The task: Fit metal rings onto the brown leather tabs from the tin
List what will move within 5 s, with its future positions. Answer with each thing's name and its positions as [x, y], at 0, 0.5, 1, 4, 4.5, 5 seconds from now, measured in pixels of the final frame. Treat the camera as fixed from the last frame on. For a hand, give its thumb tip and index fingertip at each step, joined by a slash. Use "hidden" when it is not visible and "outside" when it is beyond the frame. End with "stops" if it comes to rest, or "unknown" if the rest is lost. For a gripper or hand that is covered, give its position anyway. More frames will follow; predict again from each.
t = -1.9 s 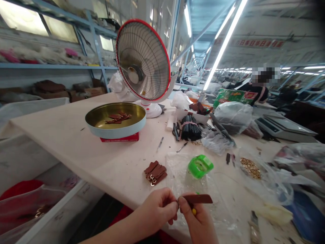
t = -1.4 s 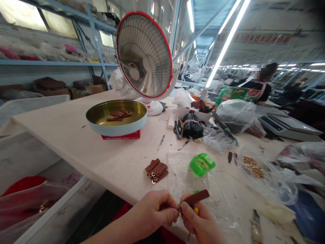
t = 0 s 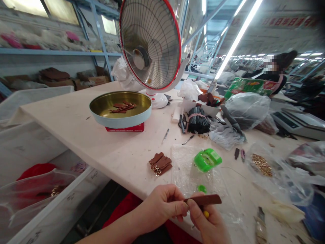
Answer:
yellow-handled awl: [206, 214] [217, 199] [229, 194] [202, 196] [206, 213] [204, 212]
brown leather tab with ring: [204, 200] [193, 182] [195, 179] hidden hidden hidden
brown leather tab with ring: hidden hidden hidden [197, 179] [209, 196] [200, 195]
left hand: [193, 207]/[183, 206] [188, 187]/[182, 192] [190, 183]/[183, 190] [180, 196]/[176, 187] [187, 204]/[183, 205] [192, 219]/[181, 209]
right hand: [189, 199]/[188, 206] [231, 185]/[217, 185] [232, 184]/[224, 186] [189, 182]/[187, 189] [192, 197]/[188, 204] [190, 201]/[184, 201]

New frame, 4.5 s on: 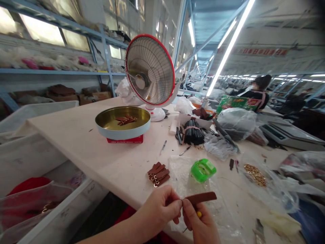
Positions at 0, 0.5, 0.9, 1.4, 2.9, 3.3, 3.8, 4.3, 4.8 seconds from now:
yellow-handled awl: [199, 215] [196, 214] [193, 210] [197, 221] [196, 218] [193, 212] [216, 209] [220, 196] [229, 206]
brown leather tab with ring: [200, 198] [192, 197] [192, 192] [199, 207] [196, 202] [193, 201] [191, 188] [191, 186] [196, 193]
left hand: [181, 206]/[178, 208] [184, 215]/[176, 210] [179, 210]/[172, 205] [183, 207]/[176, 207] [181, 211]/[177, 207] [177, 205]/[174, 205] [183, 194]/[178, 195] [183, 191]/[180, 193] [191, 201]/[184, 204]
right hand: [186, 199]/[183, 209] [184, 203]/[180, 206] [179, 197]/[177, 204] [183, 204]/[180, 208] [182, 203]/[179, 210] [180, 199]/[177, 205] [220, 192]/[213, 197] [225, 186]/[217, 190] [267, 201]/[243, 203]

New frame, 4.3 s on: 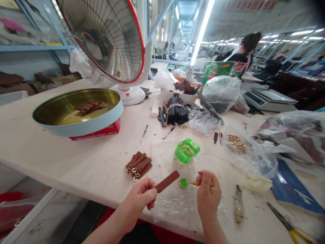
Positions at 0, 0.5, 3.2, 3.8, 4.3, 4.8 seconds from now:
yellow-handled awl: [201, 184] [209, 218] [151, 207] [158, 232] [162, 219] hidden
brown leather tab with ring: [167, 182] [172, 192] hidden hidden hidden hidden
brown leather tab with ring: hidden hidden [141, 180] [155, 201] [155, 199] [163, 207]
left hand: [158, 192]/[154, 194] [164, 207]/[158, 209] [127, 213]/[123, 216] [131, 231]/[128, 240] [140, 238]/[134, 225] [145, 227]/[137, 218]
right hand: [207, 172]/[199, 176] [263, 213]/[227, 209] [133, 197]/[142, 203] [137, 221]/[143, 207] [145, 214]/[147, 205] unknown

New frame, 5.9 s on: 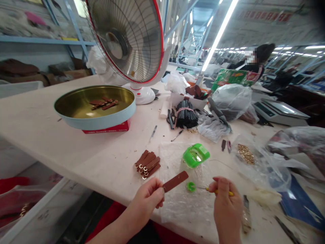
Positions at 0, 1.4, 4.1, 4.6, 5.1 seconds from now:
yellow-handled awl: [218, 191] hidden hidden hidden [155, 179]
brown leather tab with ring: [175, 182] [181, 207] hidden hidden hidden
brown leather tab with ring: hidden hidden [105, 110] [118, 126] [152, 164]
left hand: [165, 190]/[161, 195] [163, 222]/[160, 221] [106, 107]/[103, 107] [94, 124]/[98, 128] [128, 190]/[127, 189]

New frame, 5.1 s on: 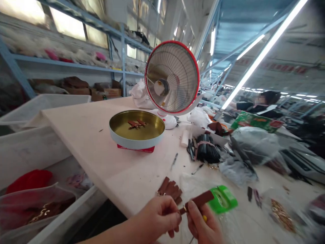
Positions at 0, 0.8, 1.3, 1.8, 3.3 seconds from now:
yellow-handled awl: [204, 219] outside outside hidden outside
brown leather tab with ring: [199, 201] [233, 239] [222, 237] outside [213, 217]
left hand: [180, 222]/[175, 220] outside outside outside [204, 224]/[199, 225]
right hand: [190, 202]/[189, 212] [218, 241]/[211, 241] [215, 243]/outside unknown

